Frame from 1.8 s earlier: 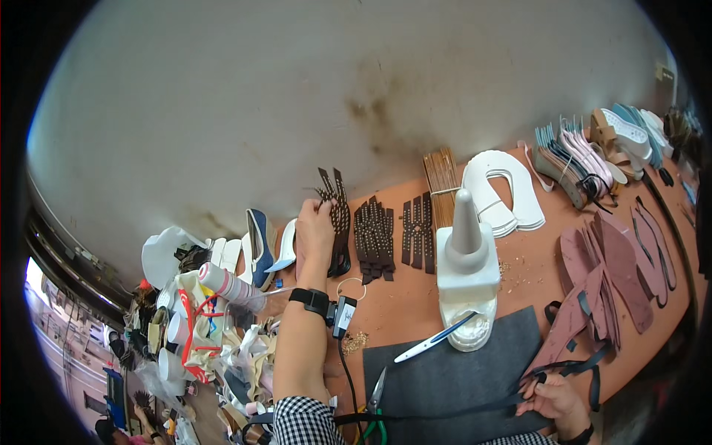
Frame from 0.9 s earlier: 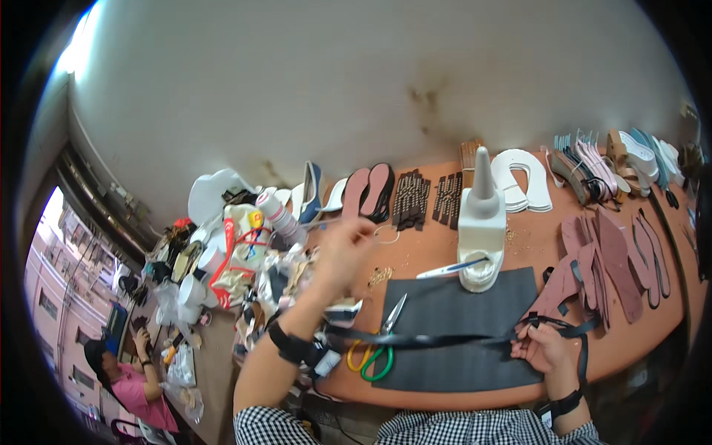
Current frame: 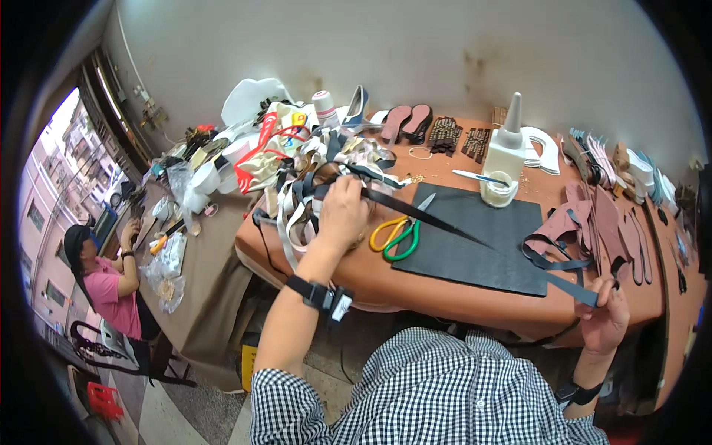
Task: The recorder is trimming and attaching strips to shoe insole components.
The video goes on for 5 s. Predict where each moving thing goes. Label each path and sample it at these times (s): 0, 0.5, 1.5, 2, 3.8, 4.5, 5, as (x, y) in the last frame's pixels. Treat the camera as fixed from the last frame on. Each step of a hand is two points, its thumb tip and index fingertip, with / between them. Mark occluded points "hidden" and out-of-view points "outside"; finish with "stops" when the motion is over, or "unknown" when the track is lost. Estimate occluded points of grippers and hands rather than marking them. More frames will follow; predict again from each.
glossy black strip: (462, 234) (504, 214) (430, 220) (380, 206) (425, 214) (399, 224) (386, 219)
tangled bundle of mixed strips: (328, 178) (331, 181) (340, 188) (332, 184) (332, 179) (331, 186) (331, 186)
left hand: (359, 200)/(358, 182) (356, 212)/(350, 183) (372, 211)/(376, 196) (368, 210)/(375, 191) (350, 213)/(346, 187) (375, 226)/(372, 211) (389, 218)/(395, 223)
right hand: (618, 288)/(605, 304) (681, 269)/(680, 266) (485, 217)/(479, 215) (382, 204)/(385, 227) (511, 235)/(513, 255) (455, 244)/(446, 247) (431, 236)/(427, 233)

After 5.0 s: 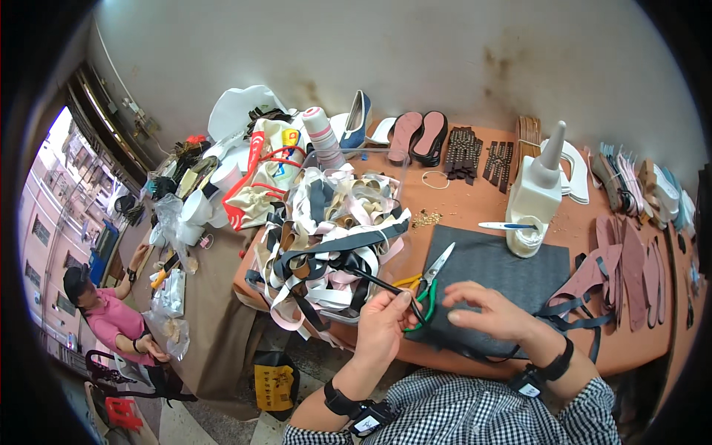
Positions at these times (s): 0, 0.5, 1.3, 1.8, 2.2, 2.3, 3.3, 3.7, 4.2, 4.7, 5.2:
glossy black strip: (400, 294) (385, 312) (348, 260) (348, 259) (363, 259) (391, 231) (356, 274) (360, 271) (430, 264) stops
wide dark grey strip: hidden hidden hidden hidden hidden hidden hidden hidden (324, 230) (324, 238) (364, 267)
tangled bundle of mixed strips: (334, 239) (334, 239) (339, 223) (336, 224) (308, 213) (294, 202) (318, 228) (333, 222) (325, 226) (336, 224) (332, 223)
left hand: (403, 294)/(410, 297) (403, 332)/(397, 334) (303, 249)/(306, 233) (346, 291)/(339, 253) (262, 217)/(259, 204) (236, 209)/(240, 197) (254, 233)/(251, 218) (291, 223)/(295, 212) (289, 303)/(302, 291) (316, 256)/(312, 245) (335, 294)/(336, 276)
right hand: (452, 317)/(446, 308) (370, 287)/(373, 296) (370, 276)/(362, 274) (356, 287)/(348, 275) (382, 292)/(377, 286) (387, 286)/(383, 280) (372, 298)/(378, 290) (375, 296)/(382, 289) (367, 285)/(359, 247) (352, 309)/(342, 276) (346, 295)/(343, 280)

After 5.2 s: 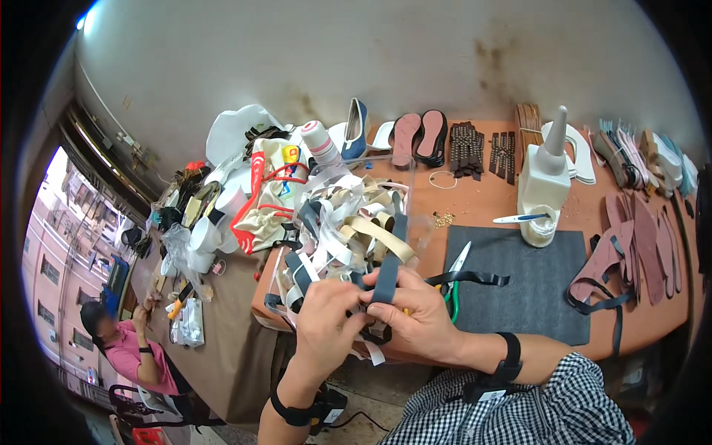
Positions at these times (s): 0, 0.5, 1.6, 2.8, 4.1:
wide dark grey strip: (386, 280) (451, 229) (512, 276) (546, 285) (548, 290)
tangled bundle of mixed strips: (347, 239) (346, 257) (340, 239) (339, 250) (339, 250)
short tan strip: hidden hidden (434, 260) (469, 269) (469, 269)
left hand: (359, 311)/(358, 294) (333, 279)/(315, 243) (404, 260)/(407, 237) (445, 288)/(456, 256) (438, 314)/(442, 301)
right hand: (372, 312)/(366, 297) (498, 230)/(475, 234) (558, 286)/(546, 297) (622, 296)/(615, 299) (629, 265)/(635, 250)

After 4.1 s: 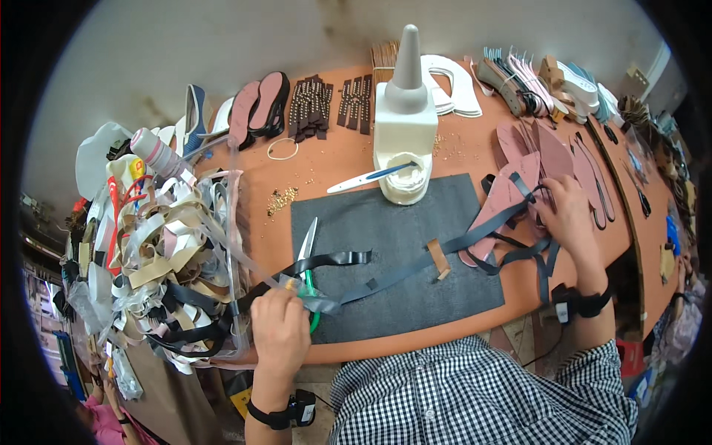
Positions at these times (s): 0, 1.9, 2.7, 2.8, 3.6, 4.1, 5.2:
wide dark grey strip: (428, 259) (393, 277) (363, 279) (376, 286) (364, 322) (380, 318) (380, 312)
short tan strip: (438, 258) hidden (202, 200) hidden hidden hidden hidden
translucent tape strip: (245, 258) hidden (257, 289) (257, 282) (260, 259) stops
left hand: (299, 313)/(296, 300) (254, 259)/(253, 256) (206, 239)/(203, 231) (247, 260)/(243, 244) (352, 322)/(342, 305) (377, 321)/(364, 316) (363, 321)/(357, 312)
right hand: (541, 206)/(546, 188) (464, 275)/(462, 250) (371, 277)/(376, 279) (383, 279)/(376, 287) (384, 330)/(379, 319) (385, 319)/(384, 316) (398, 300)/(392, 303)

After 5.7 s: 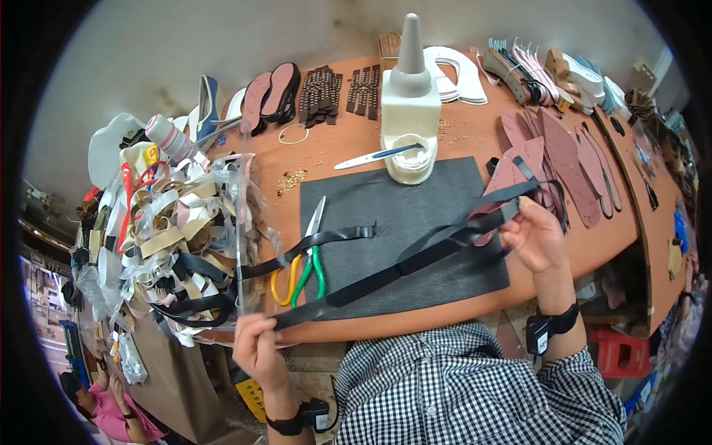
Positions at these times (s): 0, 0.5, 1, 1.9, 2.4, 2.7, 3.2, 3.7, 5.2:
wide dark grey strip: (400, 269) (401, 276) (406, 237) (397, 218) (377, 212) (374, 222) (434, 263) (500, 298) (450, 298)
left hand: (268, 329)/(272, 326) (202, 382)/(199, 375) (265, 352)/(261, 344) (240, 256)/(241, 249) (158, 258)/(155, 251) (167, 257)/(162, 252) (198, 301)/(193, 298) (167, 343)/(159, 330) (368, 358)/(381, 314)
right hand: (528, 203)/(514, 200) (579, 155)/(566, 149) (563, 159)/(572, 147) (546, 168)/(540, 162) (581, 188)/(578, 187) (578, 196)/(575, 196) (599, 208)/(596, 203) (649, 213)/(634, 205) (534, 199)/(502, 192)

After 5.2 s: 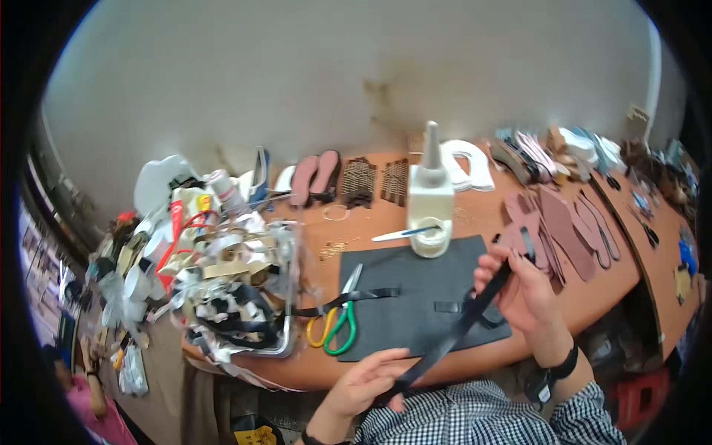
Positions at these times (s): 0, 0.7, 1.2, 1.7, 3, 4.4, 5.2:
wide dark grey strip: (456, 332) (486, 338) (506, 358) (418, 423) stops
narrow dark grey strip: (489, 318) (489, 318) (489, 318) (498, 320) (373, 297) (252, 253) (285, 292)
left hand: (389, 381)/(401, 350) (223, 408)/(226, 396) (402, 400)/(403, 385) (475, 331)/(472, 322) (291, 270)/(288, 260) unknown
right hand: (515, 252)/(491, 250) (587, 246)/(577, 237) (517, 293)/(503, 298) (530, 288)/(532, 288) (477, 317)/(461, 315) (477, 325)/(468, 336) (472, 363)/(469, 373)

